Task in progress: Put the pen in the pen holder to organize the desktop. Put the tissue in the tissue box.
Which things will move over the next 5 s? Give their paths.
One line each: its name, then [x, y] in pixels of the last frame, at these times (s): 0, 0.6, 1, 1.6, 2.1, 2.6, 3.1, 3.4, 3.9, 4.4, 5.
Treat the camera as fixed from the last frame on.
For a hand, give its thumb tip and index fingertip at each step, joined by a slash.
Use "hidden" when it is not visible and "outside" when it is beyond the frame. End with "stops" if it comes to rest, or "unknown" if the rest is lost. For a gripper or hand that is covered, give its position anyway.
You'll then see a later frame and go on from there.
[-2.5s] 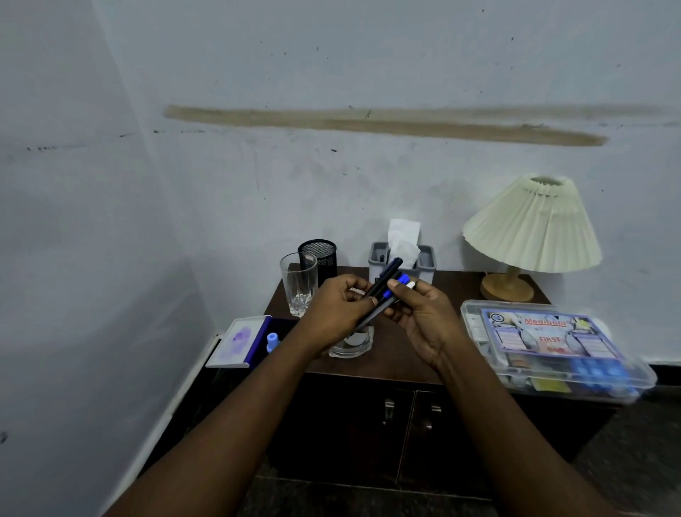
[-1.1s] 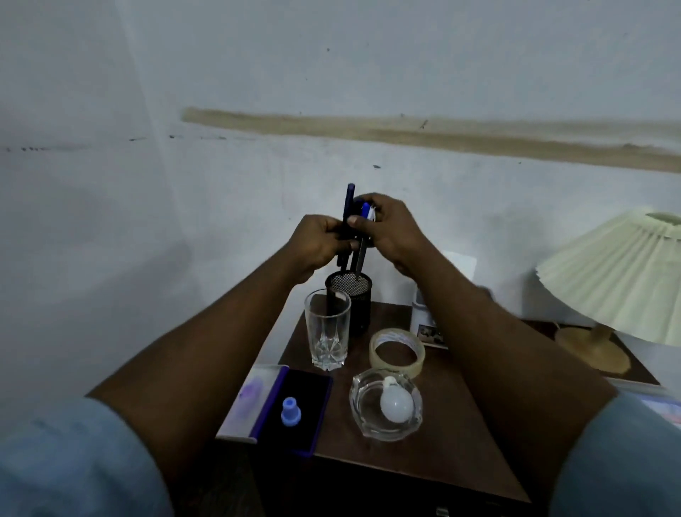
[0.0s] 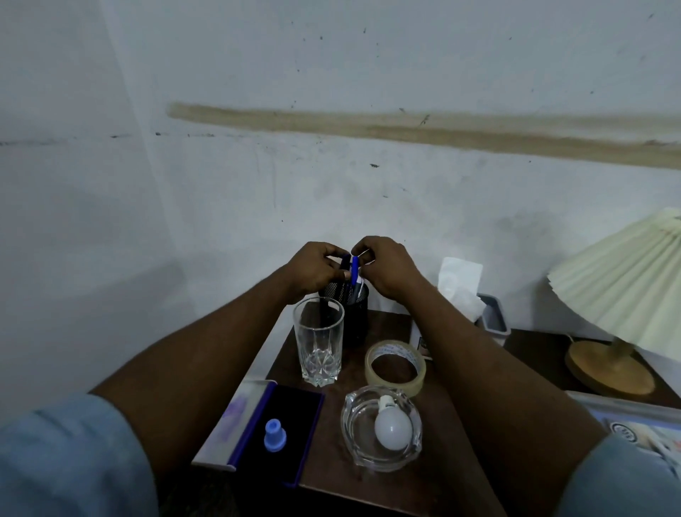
single black pen: hidden hidden [426, 237] [358, 235] [337, 281] hidden hidden hidden hidden hidden hidden
purple ink pad with white lid: [261, 430] [261, 430] [261, 430] [261, 430] [261, 430] [261, 430] [261, 430] [261, 430] [261, 430] [261, 430] [238, 483]
small blue stamp: [275, 435] [275, 435] [275, 435] [275, 435] [275, 435] [275, 435] [275, 435] [275, 435] [275, 435] [275, 435] [298, 409]
left hand: [347, 278]/[347, 260] [345, 276]/[343, 259] [349, 219]/[352, 214] [351, 193]/[350, 185] [343, 267]/[336, 253] [359, 257]/[353, 237] [461, 456]/[448, 408] [521, 516]/[501, 435] [443, 482]/[432, 417] [195, 422]/[186, 417] [205, 405]/[215, 398]
right hand: [368, 269]/[355, 256] [425, 311]/[438, 305] [471, 212]/[461, 220] [391, 266]/[378, 259] [380, 282]/[367, 279] [418, 301]/[407, 292] [523, 440]/[477, 406] [629, 511]/[571, 458] outside/[484, 475] [395, 481]/[373, 455] [309, 405]/[302, 396]

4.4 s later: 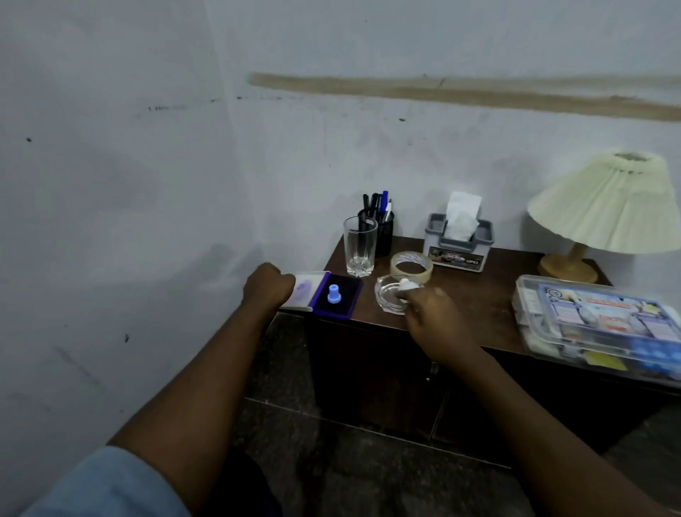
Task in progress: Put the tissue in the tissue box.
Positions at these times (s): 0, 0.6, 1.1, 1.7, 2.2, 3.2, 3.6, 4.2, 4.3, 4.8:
purple ink pad with white lid: [325, 294] [327, 292] [335, 295] [340, 295] [337, 287] stops
small blue stamp: [334, 294] [351, 275] [346, 284] [344, 292] stops
clear drinking glass: [360, 246] [360, 246] [360, 246] [360, 246] [360, 246] [413, 266] [408, 269] [402, 263] stops
white light bulb: [406, 286] [406, 286] [406, 286] [406, 286] [406, 286] [465, 279] [469, 286] [498, 274] stops
roll of tape: [411, 268] [411, 268] [411, 268] [411, 268] [411, 268] [411, 268] [411, 268] [426, 269] [428, 269] [453, 304]
left hand: [289, 282]/[280, 284] [298, 268]/[303, 265] [325, 291]/[326, 279] [328, 277]/[327, 268] [361, 254]/[349, 213] [419, 262]/[411, 252] [413, 266]/[404, 256] [426, 302]/[381, 221] [425, 302]/[377, 221] [419, 297]/[369, 218]
right hand: [408, 307]/[396, 298] [358, 271]/[353, 268] [350, 279]/[345, 272] [358, 280]/[351, 272] [412, 278]/[413, 277] [456, 284]/[462, 273] [465, 288]/[468, 284] [426, 279]/[425, 268] [433, 277]/[429, 269] [462, 324]/[453, 314]

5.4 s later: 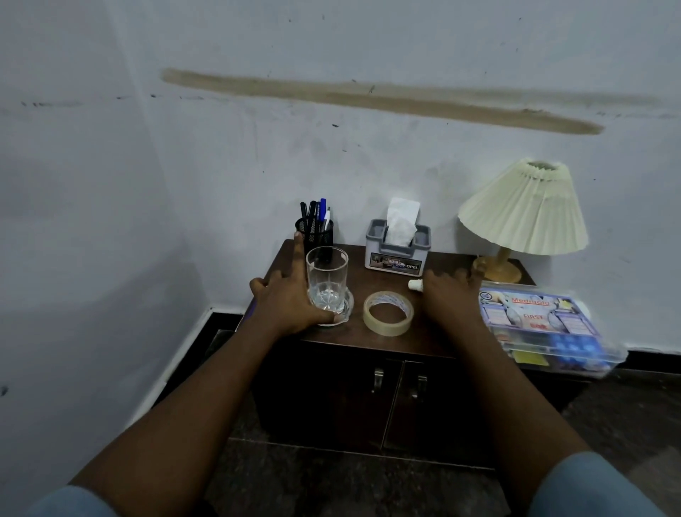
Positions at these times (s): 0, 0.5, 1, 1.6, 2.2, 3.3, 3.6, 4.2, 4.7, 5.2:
white light bulb: [422, 285] [399, 304] [392, 311] [398, 306] stops
crumpled white tissue: [400, 232] [400, 232] [400, 232] [400, 232] [399, 246] [415, 230] [407, 247] [410, 254] stops
grey plastic tissue box: [397, 250] [397, 250] [397, 250] [396, 239] [409, 237] stops
left hand: [350, 311]/[296, 231] [354, 283]/[290, 213] [369, 280]/[362, 241] [400, 262]/[404, 257] [389, 217]/[382, 183] [419, 214]/[411, 222] [407, 242]/[409, 241] [397, 251]/[402, 250] [394, 254]/[394, 251] [408, 257]/[402, 256]
right hand: [428, 292]/[434, 287] [400, 309]/[397, 289] [393, 318]/[393, 292] [414, 241]/[415, 237] [409, 248]/[415, 230] [432, 206]/[430, 205] [423, 236]/[414, 240] [426, 247]/[422, 246] [441, 241]/[435, 241] [430, 247]/[421, 244]

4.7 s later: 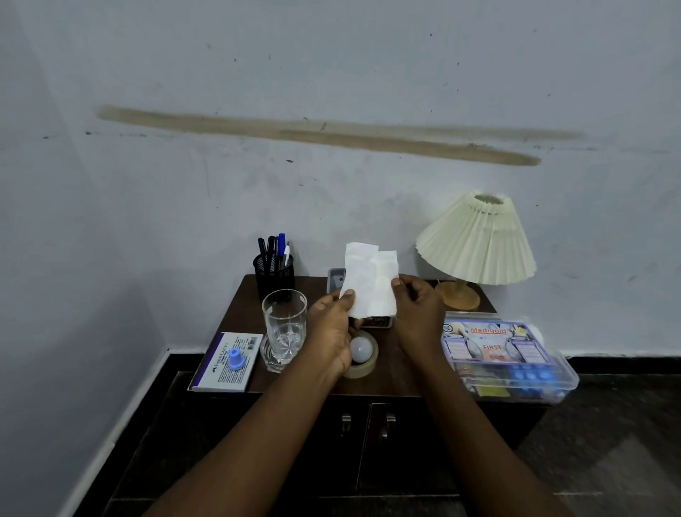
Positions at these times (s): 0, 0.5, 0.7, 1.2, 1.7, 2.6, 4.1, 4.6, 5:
crumpled white tissue: [371, 288] [373, 289] [371, 289] [376, 299] [374, 302] [377, 304] [362, 293] stops
left hand: [354, 294]/[354, 290] [369, 296]/[363, 295] [368, 297]/[361, 294] [367, 303]/[364, 298] [365, 301]/[361, 279] [366, 308]/[365, 290] [344, 313]/[348, 306] [346, 308]/[351, 306] [349, 262]/[344, 265]
right hand: [400, 279]/[394, 278] [389, 285]/[380, 284] [385, 286]/[377, 283] [382, 286]/[386, 276] [382, 300]/[390, 284] [383, 301]/[386, 288] [350, 276]/[351, 263] [370, 252]/[368, 246] [406, 246]/[407, 234]

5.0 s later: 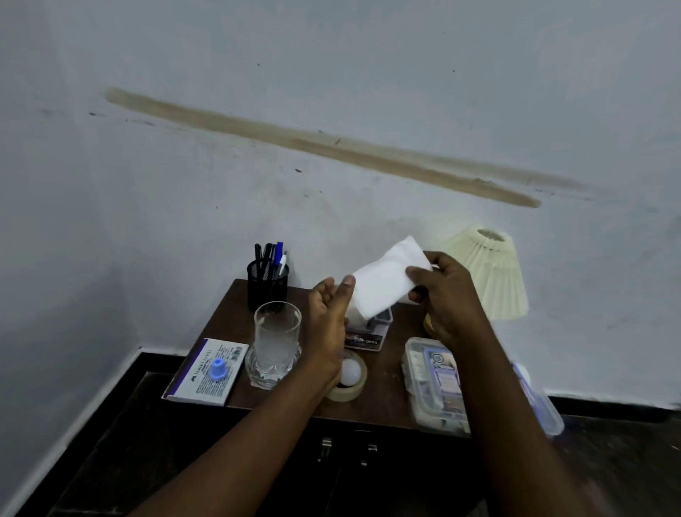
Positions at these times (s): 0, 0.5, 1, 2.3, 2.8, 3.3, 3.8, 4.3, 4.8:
flat folded white tissue: [386, 278] [372, 310] [373, 310] [373, 267] [361, 276] [359, 281] [361, 280] [368, 261] [364, 265]
left hand: [350, 281]/[344, 283] [367, 304]/[363, 307] [359, 305]/[359, 308] [351, 328]/[353, 305] [330, 304]/[348, 303] [349, 292]/[340, 238] [349, 298]/[351, 255] [356, 263]/[358, 212] [351, 281]/[351, 213]
right hand: [409, 272]/[411, 260] [379, 307]/[382, 302] [383, 310]/[386, 304] [380, 268]/[378, 262] [372, 277]/[372, 277] [363, 284]/[365, 276] [363, 302]/[370, 285] [372, 272]/[380, 261] [369, 283]/[373, 274]

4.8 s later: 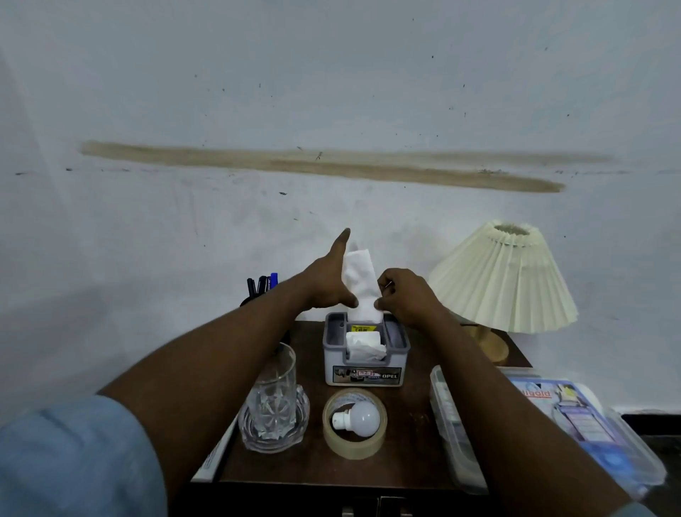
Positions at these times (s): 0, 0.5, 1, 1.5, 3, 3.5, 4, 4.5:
flat folded white tissue: [362, 286] [361, 290] [367, 296] [367, 302] [366, 295] stops
grey plastic tissue box: [366, 355] [366, 355] [366, 355] [366, 355] [365, 356] [366, 331] [362, 333] [346, 329]
left hand: [355, 307]/[345, 230] [344, 306]/[355, 234] [351, 315]/[362, 245] [351, 316]/[352, 246] [331, 339]/[320, 335] [327, 314]/[341, 314] [332, 313]/[339, 309] [428, 329]/[405, 284]
right hand: [377, 306]/[380, 295] [373, 314]/[380, 307] [370, 309]/[380, 300] [371, 306]/[381, 306] [396, 368]/[395, 321] [380, 337]/[393, 317] [375, 337]/[387, 311] [541, 355]/[551, 374]

